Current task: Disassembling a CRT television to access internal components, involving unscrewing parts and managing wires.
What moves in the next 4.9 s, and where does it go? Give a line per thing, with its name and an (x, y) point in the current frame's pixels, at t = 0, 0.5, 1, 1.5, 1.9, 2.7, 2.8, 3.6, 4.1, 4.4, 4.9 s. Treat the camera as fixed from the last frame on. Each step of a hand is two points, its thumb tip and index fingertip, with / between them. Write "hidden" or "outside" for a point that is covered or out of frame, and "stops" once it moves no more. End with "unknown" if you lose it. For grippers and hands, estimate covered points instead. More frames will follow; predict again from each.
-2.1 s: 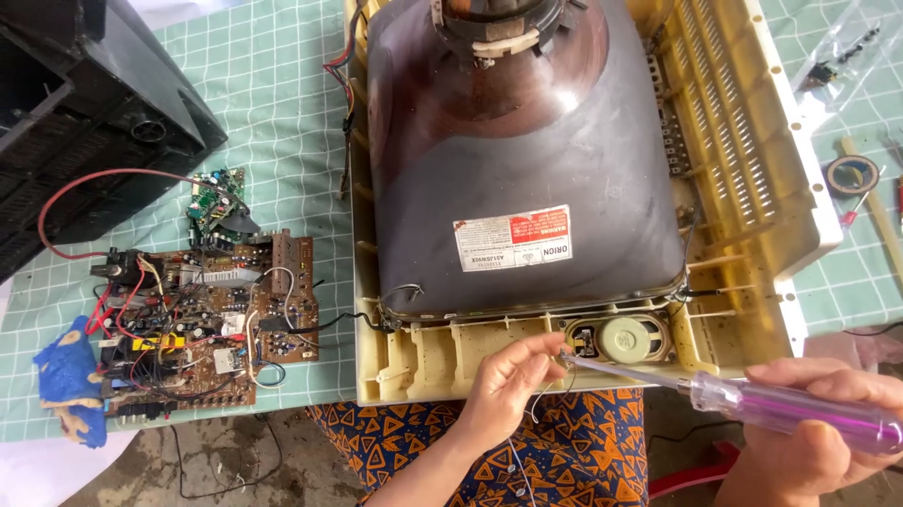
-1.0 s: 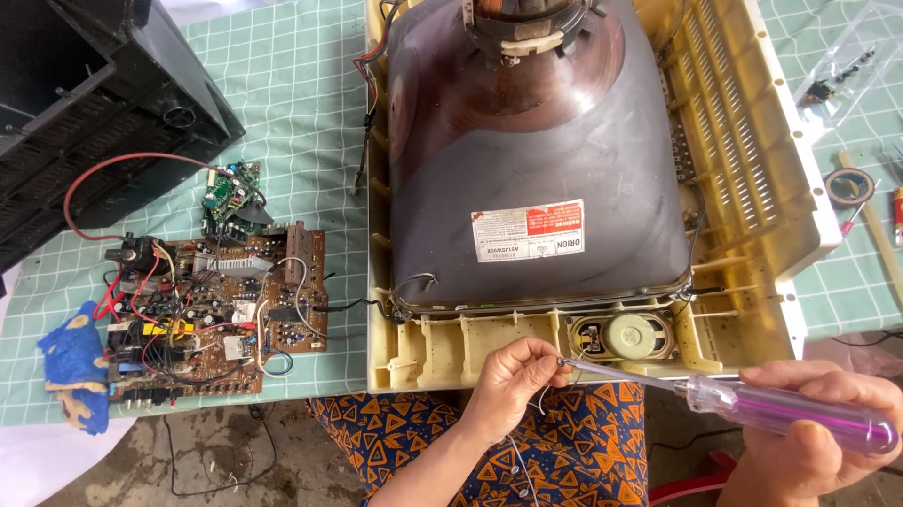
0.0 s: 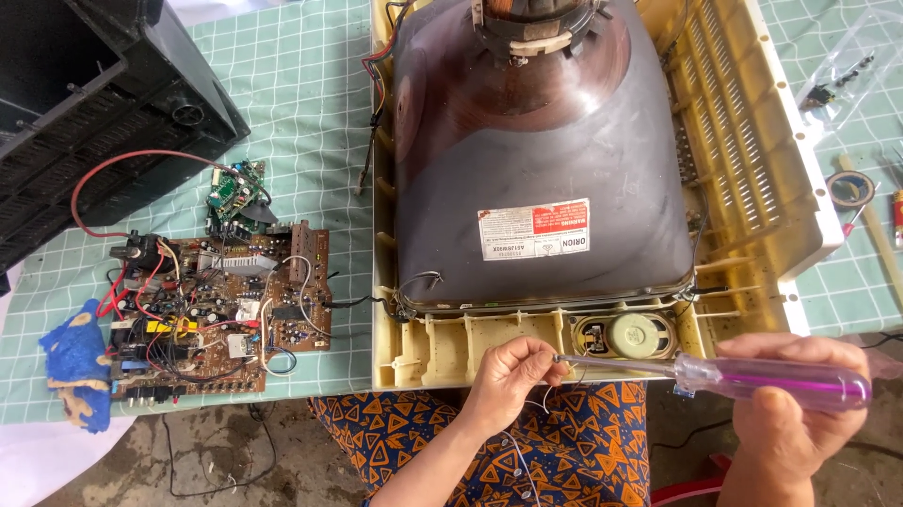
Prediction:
purple-handled screwdriver: (741, 377) (733, 385) (734, 381) (734, 382) (736, 383) (802, 390) (804, 392) (680, 359) (665, 359) stops
small dark screw: (557, 358) (550, 355) (551, 353) (553, 352) (556, 356) (633, 330) hidden hidden hidden hidden hidden
left hand: (552, 357)/(563, 366) (547, 352)/(559, 362) (546, 352)/(557, 360) (547, 351)/(557, 357) (550, 354)/(561, 360) (507, 354)/(504, 339) (497, 352)/(492, 339) (509, 343)/(499, 330) stops
right hand: (766, 387)/(795, 354) (749, 402)/(784, 368) (754, 388)/(788, 362) (752, 394)/(788, 363) (746, 394)/(789, 367) (817, 392)/(864, 383) (816, 392)/(858, 376) (666, 363)/(699, 343) (649, 363)/(673, 344) (632, 376)/(667, 347) (640, 367)/(673, 344)

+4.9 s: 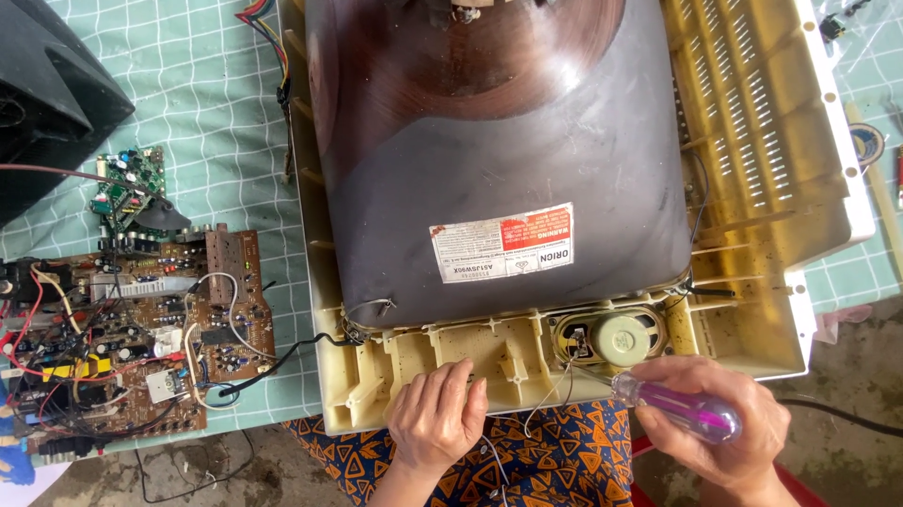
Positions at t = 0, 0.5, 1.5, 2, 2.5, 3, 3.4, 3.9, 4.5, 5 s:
purple-handled screwdriver: (666, 400) (658, 406) (649, 408) (638, 397) (632, 403) (630, 417) (627, 417) (615, 426) (624, 417) (622, 413)
left hand: (481, 381)/(469, 363) (481, 381)/(469, 363) (480, 385)/(470, 366) (594, 433)/(569, 386) (628, 430)/(601, 384) (620, 446)/(606, 391) (621, 438)/(610, 390) (617, 431)/(622, 389) (625, 439)/(603, 396) (619, 425)/(595, 402)
right hand: (639, 409)/(678, 381) (633, 420)/(670, 388) (615, 421)/(660, 384) (619, 417)/(623, 374) (592, 428)/(636, 379) (601, 442)/(639, 383) (604, 440)/(638, 389) (621, 463)/(608, 394) (614, 463)/(624, 378) (618, 444)/(620, 385)

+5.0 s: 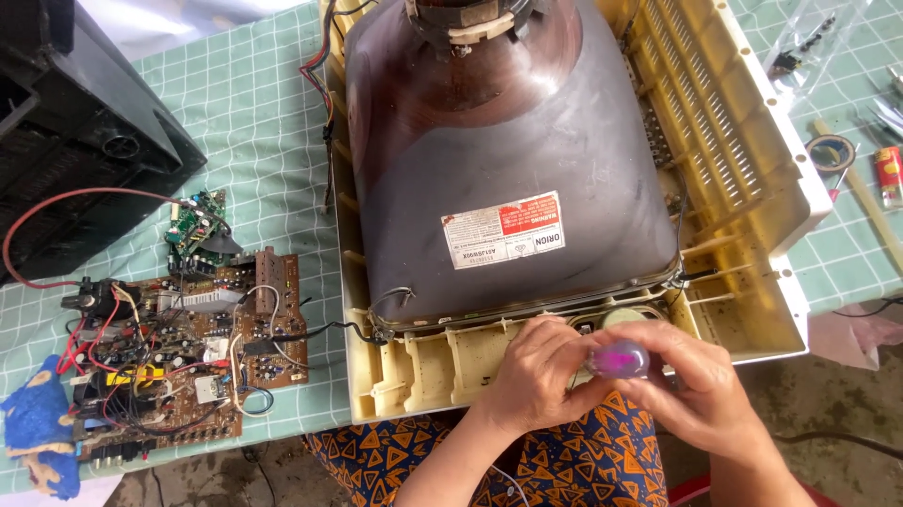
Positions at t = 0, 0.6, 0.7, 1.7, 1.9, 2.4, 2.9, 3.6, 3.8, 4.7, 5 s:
purple-handled screwdriver: (615, 361) (611, 359) (613, 361) (609, 354) (612, 354) (605, 367) (608, 364) (615, 369) (621, 369) (612, 378) (616, 380)
left hand: (614, 372)/(592, 357) (615, 378)/(601, 346) (615, 381)/(593, 360) (617, 371)/(590, 354) (625, 376)/(608, 358) (612, 380)/(616, 340) (621, 389)/(602, 348) (612, 384)/(614, 346) (625, 387)/(602, 351) (609, 384)/(613, 364) (619, 393)/(610, 359)
right hand: (614, 387)/(611, 335) (613, 387)/(601, 319) (608, 391)/(603, 336) (608, 374)/(627, 329) (616, 365)/(602, 305) (612, 380)/(601, 327) (601, 392)/(609, 334) (616, 398)/(603, 337) (601, 395)/(616, 341) (633, 435)/(613, 372) (613, 443)/(592, 412)

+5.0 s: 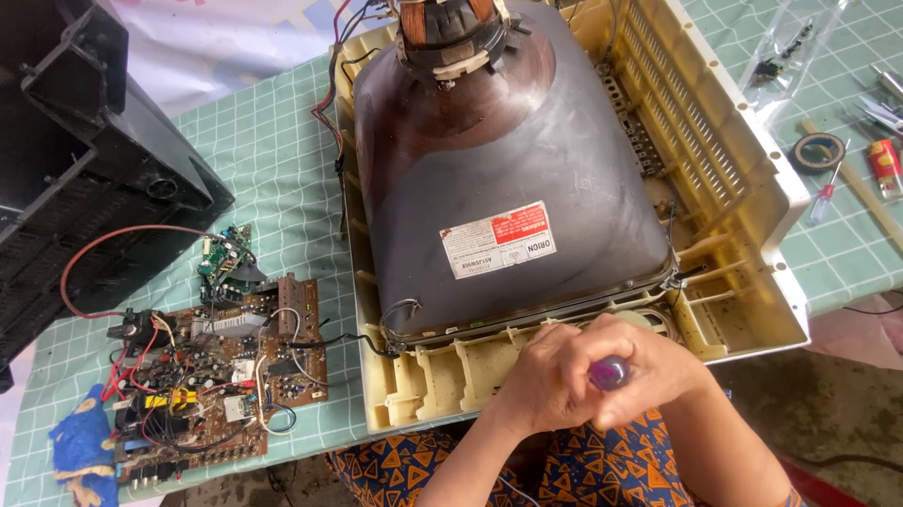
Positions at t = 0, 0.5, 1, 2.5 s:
left hand: (615, 388)/(606, 357) (615, 380)/(601, 351) (599, 378)/(581, 361) (595, 377)/(581, 349)
right hand: (598, 425)/(582, 403) (621, 424)/(585, 386) (579, 395)/(579, 394) (564, 365)/(573, 374)

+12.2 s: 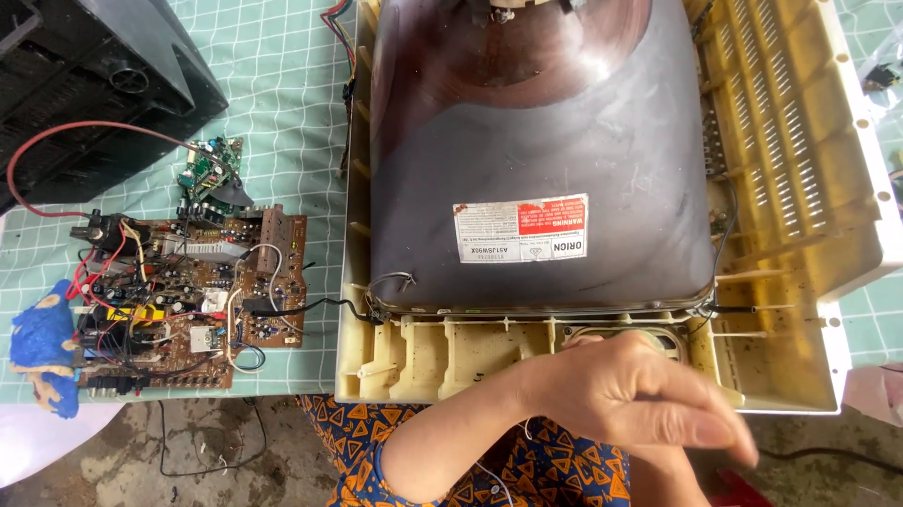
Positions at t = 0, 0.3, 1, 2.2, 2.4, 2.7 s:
purple-handled screwdriver: hidden (610, 394) (600, 390) (604, 414) (613, 418) (617, 389)
left hand: (711, 435)/(745, 446) (553, 402)/(527, 338) (501, 348)/(476, 315) (500, 351)/(483, 325) stops
right hand: (552, 498)/(553, 486) (548, 390)/(549, 380) (553, 405)/(581, 403) (555, 415)/(581, 428) (564, 403)/(584, 421) (578, 400)/(598, 382)

